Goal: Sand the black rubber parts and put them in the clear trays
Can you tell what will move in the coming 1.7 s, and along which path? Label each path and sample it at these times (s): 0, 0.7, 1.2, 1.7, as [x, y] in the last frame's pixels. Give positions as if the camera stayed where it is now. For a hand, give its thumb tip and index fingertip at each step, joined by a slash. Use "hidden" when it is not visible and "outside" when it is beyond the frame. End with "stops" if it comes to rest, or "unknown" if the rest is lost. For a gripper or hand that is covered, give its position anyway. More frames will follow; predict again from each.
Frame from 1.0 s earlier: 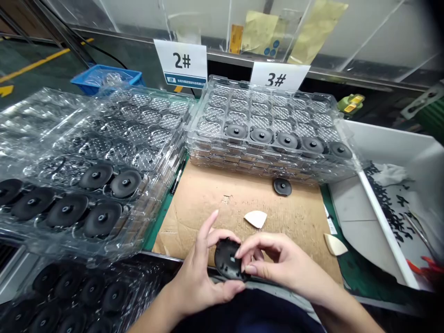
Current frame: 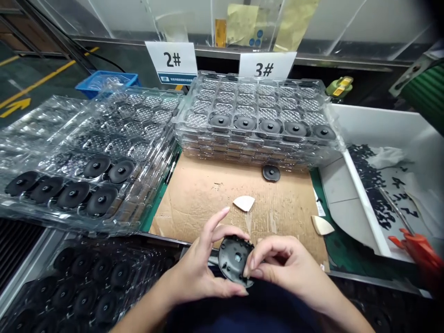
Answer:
black rubber disc: [235, 260] [278, 245] [284, 245] [277, 250]
left hand: [244, 304]/[227, 211] [291, 280]/[270, 205] [302, 280]/[276, 206] [293, 293]/[275, 208]
right hand: [249, 276]/[250, 271] [292, 257]/[285, 257] [301, 260]/[296, 251] [294, 264]/[297, 264]

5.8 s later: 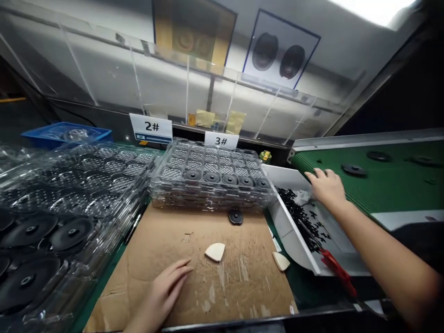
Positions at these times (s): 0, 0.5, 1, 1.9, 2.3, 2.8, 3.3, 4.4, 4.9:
black rubber disc: [297, 213] [212, 265] [182, 269] [212, 269] [218, 276] [240, 275] [243, 302] [207, 274] [215, 278]
white wedge-shaped sanding sponge: [216, 252] [216, 252] [216, 252] [206, 274] [222, 296] [245, 259] [230, 261] [219, 275] [210, 247]
left hand: [185, 278]/[195, 271] [191, 292]/[198, 260] [171, 275]/[177, 258] [207, 277]/[206, 256] [221, 283]/[214, 254] [238, 286]/[230, 255] [235, 296]/[247, 282] [192, 274]/[199, 256] [215, 276]/[209, 253]
right hand: [311, 179]/[305, 172] [207, 283]/[202, 251] [212, 264]/[212, 243] [223, 279]/[208, 263] [229, 292]/[213, 279] [263, 277]/[246, 260] [249, 267]/[234, 263] [224, 276]/[217, 267] [226, 272]/[215, 251]

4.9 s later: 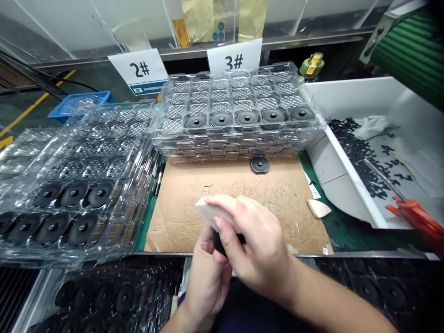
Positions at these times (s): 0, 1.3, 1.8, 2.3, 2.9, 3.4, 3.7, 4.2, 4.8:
black rubber disc: [222, 240] [234, 243] [231, 254] [225, 232] [218, 231] [219, 228] [223, 238] [225, 238] [225, 229]
white wedge-shaped sanding sponge: [210, 212] [261, 211] [204, 244] [208, 238] [253, 210] [197, 236] [231, 221] [260, 230] [257, 224]
left hand: [220, 240]/[216, 213] [214, 246]/[236, 219] [218, 243]/[224, 218] [209, 226]/[232, 231] [201, 237]/[213, 211] [212, 237]/[219, 215] [206, 239]/[223, 215] [203, 241]/[229, 213] [207, 233]/[222, 209]
right hand: [228, 242]/[212, 219] [266, 219]/[256, 206] [238, 247]/[210, 245] [230, 239]/[206, 234] [255, 216]/[245, 200] [227, 252]/[205, 231] [262, 238]/[238, 220] [261, 229]/[253, 219] [260, 225]/[252, 213]

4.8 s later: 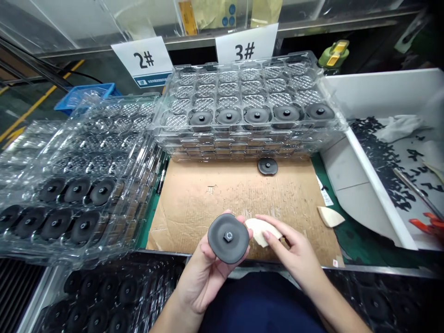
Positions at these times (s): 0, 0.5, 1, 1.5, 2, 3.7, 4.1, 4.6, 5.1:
black rubber disc: [228, 238] [230, 252] [232, 258] [231, 248] [225, 248] [226, 264] [223, 246] [208, 232] [214, 239]
white wedge-shaped sanding sponge: [262, 230] [222, 224] [208, 242] [262, 218] [202, 229] [192, 249] [242, 229] [222, 246] [248, 216]
left hand: [208, 243]/[226, 215] [232, 254]/[229, 221] [222, 248]/[234, 219] [210, 250]/[235, 220] [214, 248]/[229, 221] [213, 258]/[230, 227] [198, 249]/[223, 220] [197, 240]/[205, 210] [186, 246]/[202, 210]
right hand: [266, 232]/[258, 218] [240, 254]/[219, 231] [252, 238]/[223, 234] [267, 224]/[256, 211] [244, 237]/[219, 229] [229, 249]/[203, 245] [254, 232]/[242, 225] [234, 251]/[214, 240] [259, 220]/[251, 206]

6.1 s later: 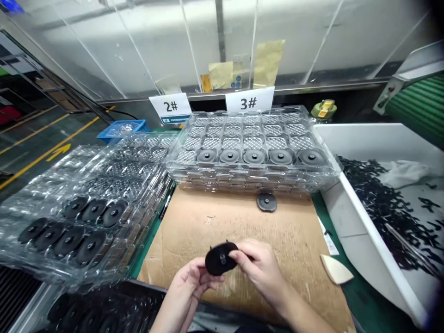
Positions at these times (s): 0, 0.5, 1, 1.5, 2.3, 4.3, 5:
black rubber disc: [221, 258] [180, 154] [184, 155] stops
black rubber disc: hidden hidden hidden outside [298, 239] [174, 278] [182, 262]
left hand: [202, 264]/[217, 263] [173, 155]/[174, 157] [172, 167]/[174, 161] [188, 256]/[194, 245] [204, 258]/[211, 249] [158, 281]/[181, 253] [168, 266]/[186, 245]
right hand: [230, 255]/[235, 272] [253, 216]/[253, 232] [250, 217]/[249, 232] [248, 222]/[246, 223] [281, 252]/[277, 210] unknown

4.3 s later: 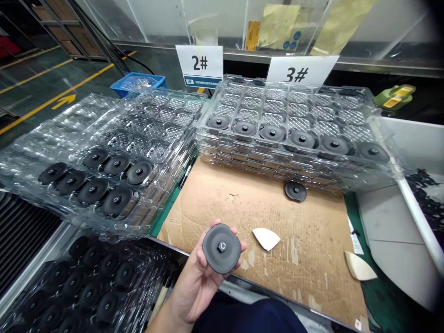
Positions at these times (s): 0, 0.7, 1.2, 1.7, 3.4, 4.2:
black rubber disc: [221, 248] [219, 233] [235, 240] [272, 277] [270, 321] [243, 251]
white wedge-shaped sanding sponge: [266, 239] [265, 235] [256, 254] [262, 235] [234, 307] [269, 237]
left hand: [201, 247]/[217, 224] [202, 234]/[215, 217] [222, 238]/[230, 220] [271, 271]/[267, 241] [268, 290]/[276, 283] [224, 248]/[238, 230]

